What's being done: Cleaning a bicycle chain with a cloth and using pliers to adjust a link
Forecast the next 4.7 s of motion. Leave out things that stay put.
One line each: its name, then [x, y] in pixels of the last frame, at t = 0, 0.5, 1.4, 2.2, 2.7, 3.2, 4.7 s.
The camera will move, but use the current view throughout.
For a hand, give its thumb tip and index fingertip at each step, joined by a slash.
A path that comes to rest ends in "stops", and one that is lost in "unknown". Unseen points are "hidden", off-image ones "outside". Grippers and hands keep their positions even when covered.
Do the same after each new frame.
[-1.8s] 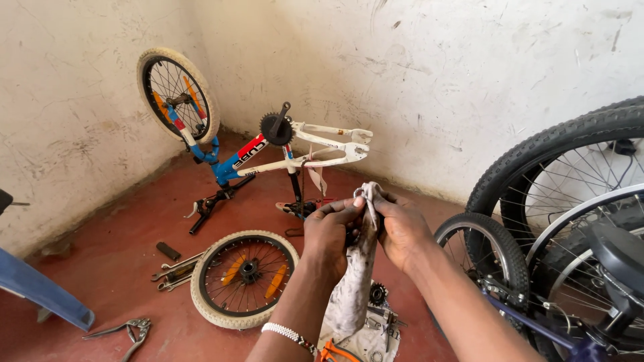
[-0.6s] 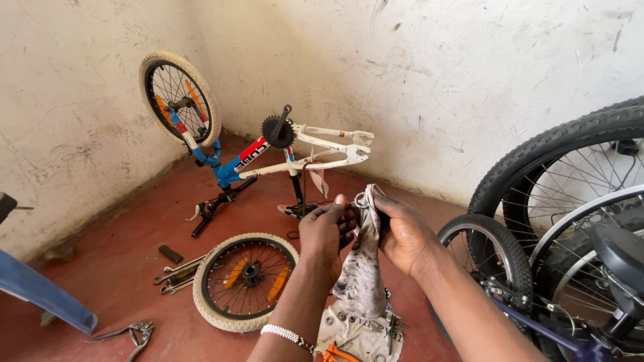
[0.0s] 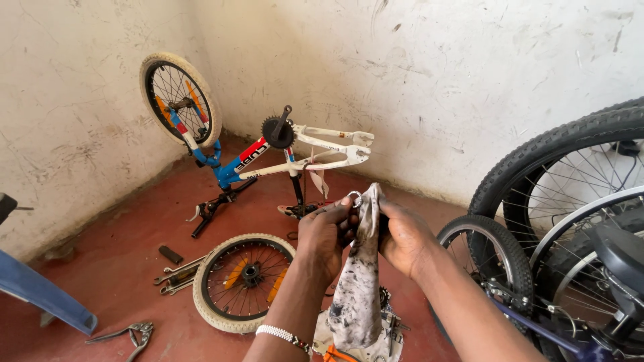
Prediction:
stained white rag: [359, 277] [359, 266] [358, 269] [357, 270] [357, 275] [354, 272] outside
left hand: [351, 198]/[351, 204] [362, 201]/[358, 204] [354, 201]/[350, 202] [353, 198]/[352, 200] [352, 202]/[351, 195] [349, 197]/[347, 191] [332, 299]/[321, 309]
right hand: [374, 195]/[365, 199] [370, 201]/[368, 199] [367, 204]/[363, 202] [371, 203]/[366, 201] [364, 203]/[361, 202] [368, 202]/[359, 201] [352, 281]/[350, 285]

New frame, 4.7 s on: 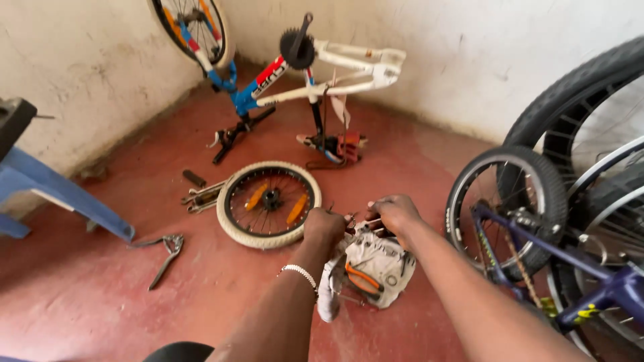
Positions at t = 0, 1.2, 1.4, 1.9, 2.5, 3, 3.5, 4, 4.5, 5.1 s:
stained white rag: [329, 284] [358, 242] [345, 238] [342, 180] [337, 195] [345, 207] [350, 201] [350, 200] [340, 198] [339, 186]
small metal bearing ring: hidden hidden hidden [349, 115] [355, 111] [378, 119] [378, 117] [377, 113] [371, 119] [351, 109]
orange-handled pliers: [360, 278] [344, 180] [350, 170] [388, 110] [399, 96] [413, 93] [415, 92] [416, 94] [411, 98] [391, 128]
left hand: [350, 221]/[339, 229] [331, 198]/[334, 198] [323, 171]/[327, 172] [349, 110]/[343, 116] [349, 109]/[351, 108] [366, 108]/[368, 116] [365, 109]/[372, 122] [364, 106]/[366, 116] [374, 108]/[370, 113] [352, 100]/[349, 107]
right hand: [371, 205]/[369, 209] [359, 193]/[365, 183] [355, 188]/[364, 187] [374, 149]/[376, 136] [385, 128]/[379, 117] [384, 121]/[395, 104] [394, 115]/[396, 106] [386, 121]/[394, 109] [379, 130]/[386, 115] [368, 156]/[375, 156]

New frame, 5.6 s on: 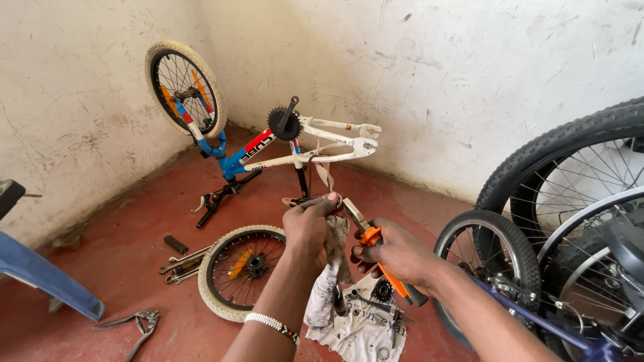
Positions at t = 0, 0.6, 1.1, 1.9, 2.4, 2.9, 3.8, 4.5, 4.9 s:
left hand: [333, 193]/[328, 200] [334, 194]/[330, 199] [337, 196]/[331, 202] [339, 199]/[332, 202] [337, 193]/[336, 194] [335, 194]/[337, 196] [341, 199]/[342, 200] [341, 196]/[338, 198] [336, 195]/[335, 197]

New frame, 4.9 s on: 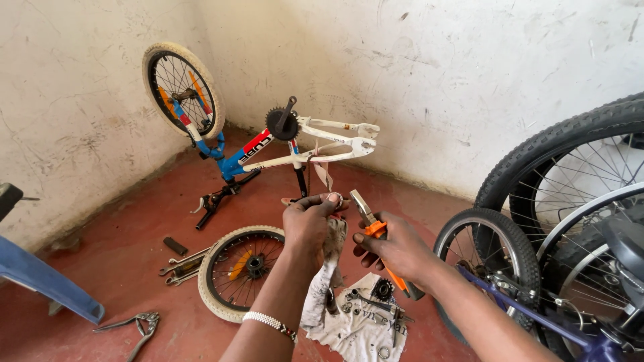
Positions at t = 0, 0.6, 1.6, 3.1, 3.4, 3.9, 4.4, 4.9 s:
stained white rag: [322, 277] [329, 277] stops

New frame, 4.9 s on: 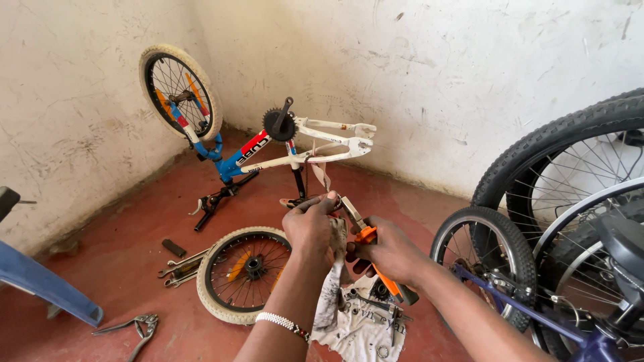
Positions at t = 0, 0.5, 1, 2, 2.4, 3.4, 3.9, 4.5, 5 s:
left hand: [335, 192]/[326, 201] [338, 193]/[328, 201] [339, 194]/[330, 200] [336, 198]/[330, 199] [331, 193]/[326, 192] [334, 195]/[328, 197] [335, 190]/[326, 198] [322, 193]/[321, 202] [320, 188]/[319, 200]

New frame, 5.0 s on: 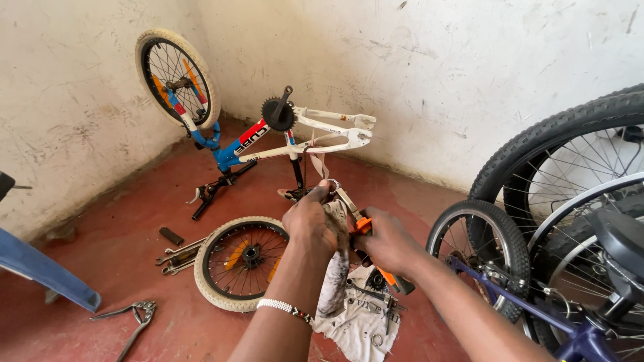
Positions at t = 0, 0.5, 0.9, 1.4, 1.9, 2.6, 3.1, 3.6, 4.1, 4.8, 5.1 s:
stained white rag: [335, 261] [337, 264] [337, 262] [336, 264] [334, 261] [328, 289] [333, 292] [323, 320] [299, 314] [289, 288] [285, 297]
small metal bearing ring: [331, 186] [334, 187] [334, 186] [334, 186] [333, 186] [348, 208] [362, 214] [365, 248] [377, 277] [384, 265] [384, 265]
orange-handled pliers: [364, 228] [366, 229] [364, 229] [364, 230] [362, 228] [388, 226] [388, 226] [392, 249] [401, 277] [393, 277] [375, 284]
left hand: [320, 179]/[318, 192] [330, 180]/[323, 192] [329, 183]/[321, 192] [331, 183]/[326, 190] [330, 183]/[326, 186] [345, 202]/[336, 205] [354, 206]/[352, 223] [343, 248]/[343, 258] [341, 287]/[353, 283] [339, 282]/[331, 287] [322, 273]/[329, 262]
right hand: [358, 238]/[358, 233] [358, 241]/[357, 232] [353, 239]/[353, 231] [350, 239]/[350, 235] [355, 234]/[354, 232] [363, 218]/[371, 213] [364, 217]/[372, 206] [372, 249]/[375, 240] [390, 280]/[389, 272] [379, 275]/[392, 281] [368, 288]/[381, 283]

